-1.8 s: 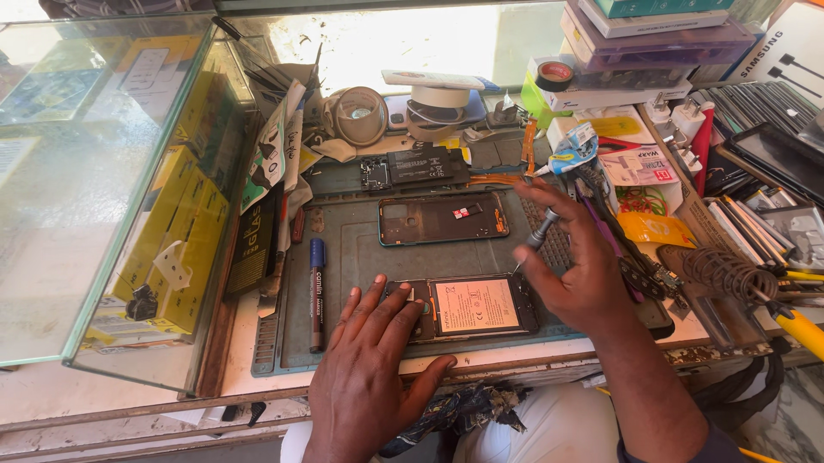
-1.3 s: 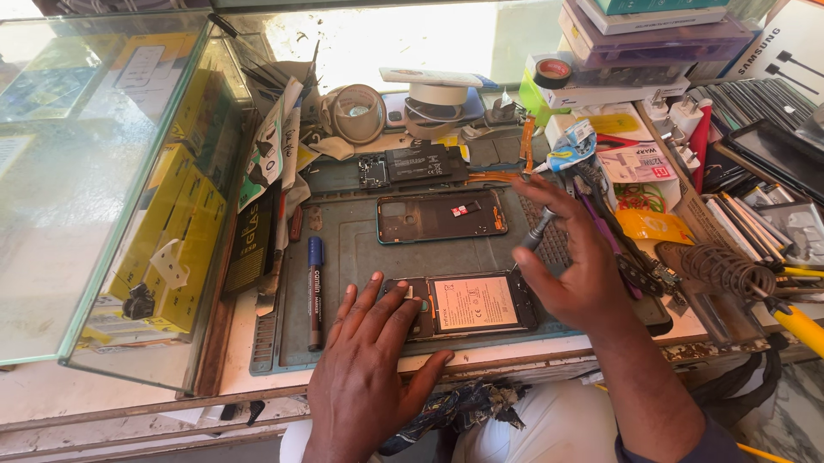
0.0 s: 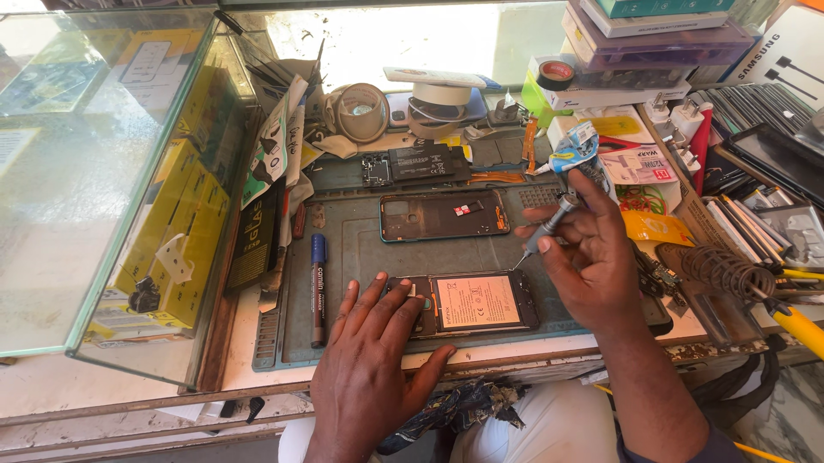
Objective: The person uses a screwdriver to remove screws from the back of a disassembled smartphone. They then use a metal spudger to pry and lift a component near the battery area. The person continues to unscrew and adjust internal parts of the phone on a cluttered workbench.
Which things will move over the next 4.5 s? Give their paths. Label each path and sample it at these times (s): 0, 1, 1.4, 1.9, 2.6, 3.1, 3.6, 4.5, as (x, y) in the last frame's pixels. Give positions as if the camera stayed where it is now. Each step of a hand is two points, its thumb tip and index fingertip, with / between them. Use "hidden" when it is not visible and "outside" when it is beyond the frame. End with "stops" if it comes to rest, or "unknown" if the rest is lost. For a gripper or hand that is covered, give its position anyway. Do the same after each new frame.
silver precision screwdriver: (547, 228) (519, 175) (558, 250) (547, 263) (546, 262) (550, 264) (549, 265) (541, 272)
right hand: (545, 242)/(573, 172) (507, 174)/(516, 163) (541, 269)/(587, 200) (529, 284)/(552, 224) (528, 275)/(541, 222) (539, 273)/(539, 231) (544, 277)/(537, 231) (559, 281)/(532, 229)

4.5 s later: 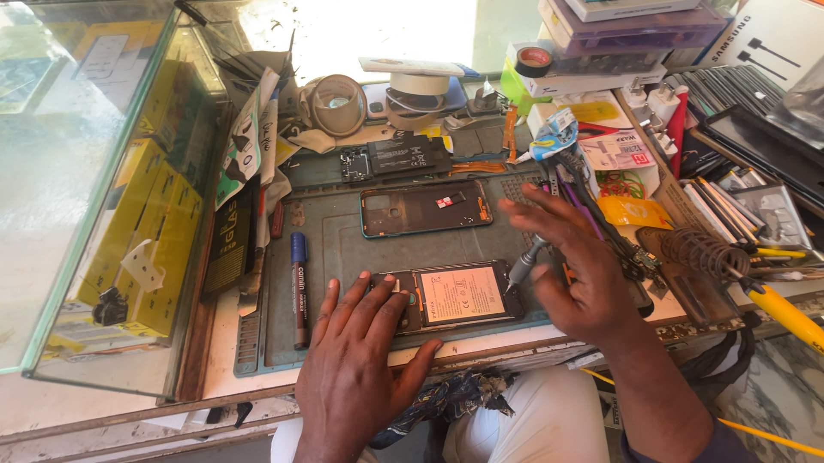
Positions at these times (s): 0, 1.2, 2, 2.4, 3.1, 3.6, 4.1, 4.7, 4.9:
silver precision screwdriver: (525, 261) (532, 256) (534, 256) (533, 257) (570, 218) (606, 279) (609, 261) (556, 267) (556, 267)
left hand: (431, 341)/(396, 294) (433, 341)/(400, 293) (434, 340)/(400, 291) (435, 340)/(400, 292) (436, 342)/(401, 290) (437, 344)/(395, 279) (455, 355)/(419, 291) (485, 346)/(457, 275) (488, 345)/(457, 275)
right hand: (543, 269)/(514, 219) (529, 280)/(541, 198) (528, 277)/(538, 203) (526, 278)/(537, 206) (554, 238)/(594, 160) (566, 292)/(594, 270) (558, 289)/(561, 261) (561, 209)/(573, 206) (539, 221)/(560, 225)

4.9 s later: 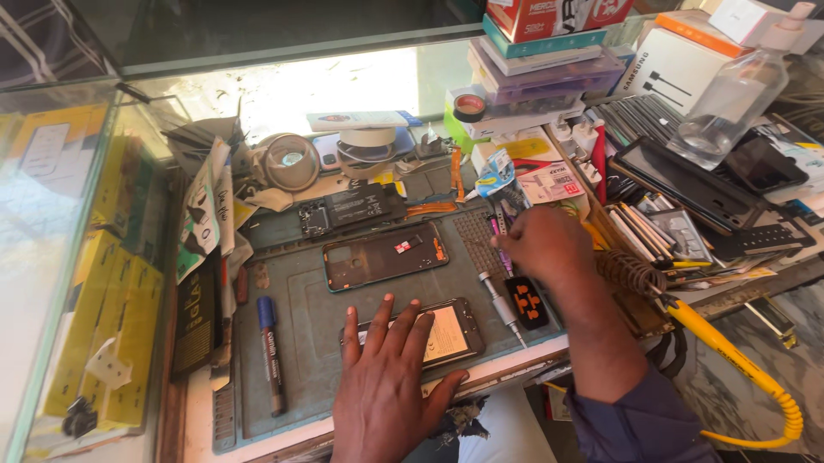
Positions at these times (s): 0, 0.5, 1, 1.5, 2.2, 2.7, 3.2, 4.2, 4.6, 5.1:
thin metal spudger: hidden hidden hidden (560, 255) (562, 391) (568, 391) (565, 398) (541, 414) (533, 411) (531, 418)
left hand: (459, 375)/(423, 311) (456, 372)/(424, 310) (459, 370)/(424, 314) (455, 372)/(422, 315) (487, 375)/(452, 299) (486, 369)/(443, 292) (483, 368)/(445, 293) (477, 368)/(455, 304) (477, 364)/(453, 303) (465, 358)/(452, 305)
right hand: (495, 245)/(514, 246) (535, 243)/(537, 231) (528, 248)/(539, 245) (545, 262)/(556, 266) (523, 380)/(516, 361) (517, 378)/(516, 365) (515, 383)/(516, 373) (502, 388)/(506, 384) (497, 387)/(504, 383) (492, 385)/(499, 381)

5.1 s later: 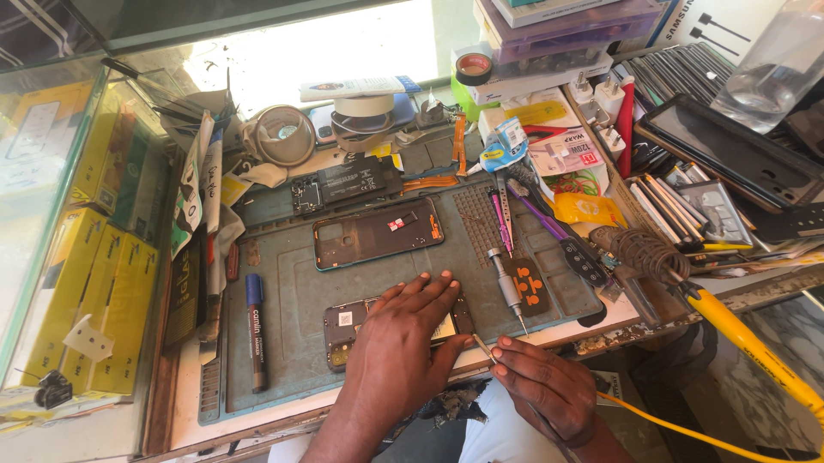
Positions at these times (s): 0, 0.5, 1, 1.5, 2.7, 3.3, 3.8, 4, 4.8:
silver precision screwdriver: (507, 286) (507, 286) (507, 286) (504, 273) (482, 278) (486, 267) (477, 268) (469, 265) (480, 259)
thin metal spudger: (530, 405) (530, 399) (549, 264) (538, 238) (538, 238) hidden hidden hidden hidden
left hand: (464, 340)/(453, 285) (468, 336)/(454, 287) (470, 334)/(450, 279) (473, 334)/(448, 274) (476, 338)/(451, 281) (477, 338)/(451, 282) stops
right hand: (495, 368)/(501, 365) (503, 372)/(509, 363) (535, 276)/(565, 299) (499, 289)/(534, 290) (478, 301)/(486, 248) (491, 286)/(486, 231) (477, 285)/(478, 231) (479, 286)/(471, 230) (492, 269)/(491, 208)

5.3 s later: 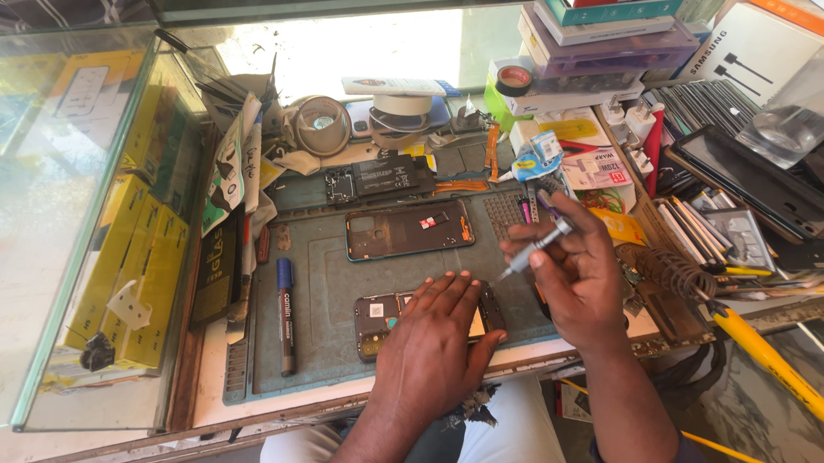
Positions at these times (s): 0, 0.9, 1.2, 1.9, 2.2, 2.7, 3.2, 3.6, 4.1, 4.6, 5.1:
silver precision screwdriver: (534, 250) (482, 193) (479, 191) (491, 189) (504, 179) (491, 186) (477, 208) (473, 205) (473, 204) (467, 229) (474, 215)
small black phone speaker cover: (493, 310) (493, 310) (493, 310) (487, 308) (486, 306) (435, 270) (443, 218) (444, 222) (446, 214) (433, 240) (434, 265)
left hand: (498, 335)/(471, 282) (497, 332)/(469, 280) (496, 332)/(468, 287) (479, 325)/(483, 314) (474, 310)/(474, 301) (434, 271)/(435, 261) (422, 209)/(422, 211) (422, 215)/(418, 217) (435, 215)/(425, 209) (419, 243)/(417, 234) (411, 263)/(408, 254)
right hand: (534, 253)/(556, 194) (481, 185)/(490, 176) (473, 178)/(489, 173) (488, 170)/(498, 166) (491, 176)/(502, 172) (481, 190)/(479, 189) (464, 219)/(465, 204) (460, 213)/(471, 206) (461, 210)/(475, 203) (446, 245)/(449, 235) (454, 222)/(461, 214)

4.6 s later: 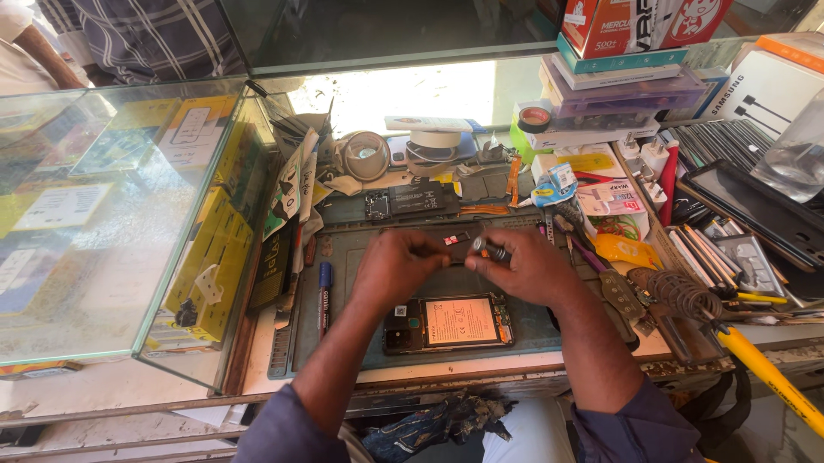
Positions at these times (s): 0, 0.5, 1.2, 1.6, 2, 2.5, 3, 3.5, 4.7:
silver precision screwdriver: (491, 251) (497, 238) (561, 264) hidden hidden hidden hidden (510, 415) (472, 258)
small black phone speaker cover: (457, 257) (456, 279) (453, 279) (453, 279) (453, 279) (453, 279) (453, 279) (453, 279) hidden
left hand: (445, 262)/(443, 254) (436, 278)/(435, 271) (410, 349)/(407, 330) (418, 354)/(412, 338) (425, 357)/(416, 331) (427, 353)/(416, 328) (423, 352)/(418, 329) (412, 360)/(408, 334) (428, 362)/(410, 313)
right hand: (470, 265)/(474, 256) (478, 244)/(486, 237) (548, 268)/(551, 252) (520, 462)/(484, 419) (489, 427)/(470, 391) (484, 402)/(464, 373) (471, 396)/(449, 370) (515, 417)/(491, 378) (461, 270)/(470, 262)

